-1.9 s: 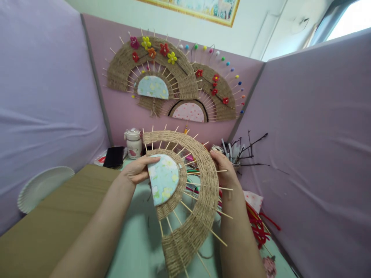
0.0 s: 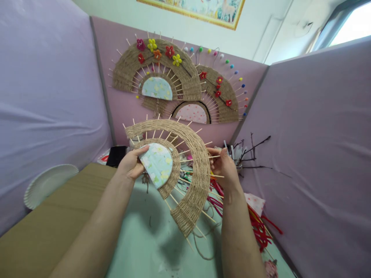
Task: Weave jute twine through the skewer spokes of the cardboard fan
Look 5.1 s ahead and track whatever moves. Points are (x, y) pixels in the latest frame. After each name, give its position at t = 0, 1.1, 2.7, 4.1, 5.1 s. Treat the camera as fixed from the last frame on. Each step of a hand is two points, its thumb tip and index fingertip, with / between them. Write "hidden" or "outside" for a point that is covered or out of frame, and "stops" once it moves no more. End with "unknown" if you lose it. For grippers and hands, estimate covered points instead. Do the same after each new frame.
jute-woven fan with bare skewer spokes: (171, 164) (156, 147) (144, 138) (128, 134) (138, 139)
left hand: (150, 148)/(153, 141) (139, 142)/(135, 134) (122, 139)/(120, 134) (108, 138)/(107, 132) (118, 138)/(117, 134)
right hand: (223, 146)/(205, 151) (214, 149)/(206, 153) (205, 152)/(201, 158) (191, 163)/(187, 163) (198, 163)/(201, 171)

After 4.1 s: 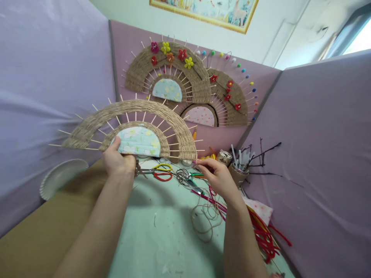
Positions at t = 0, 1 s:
jute-woven fan with bare skewer spokes: (139, 133) (148, 138)
left hand: (120, 135)/(119, 130) (129, 136)/(128, 133)
right hand: (199, 165)/(195, 165) (206, 166)/(209, 173)

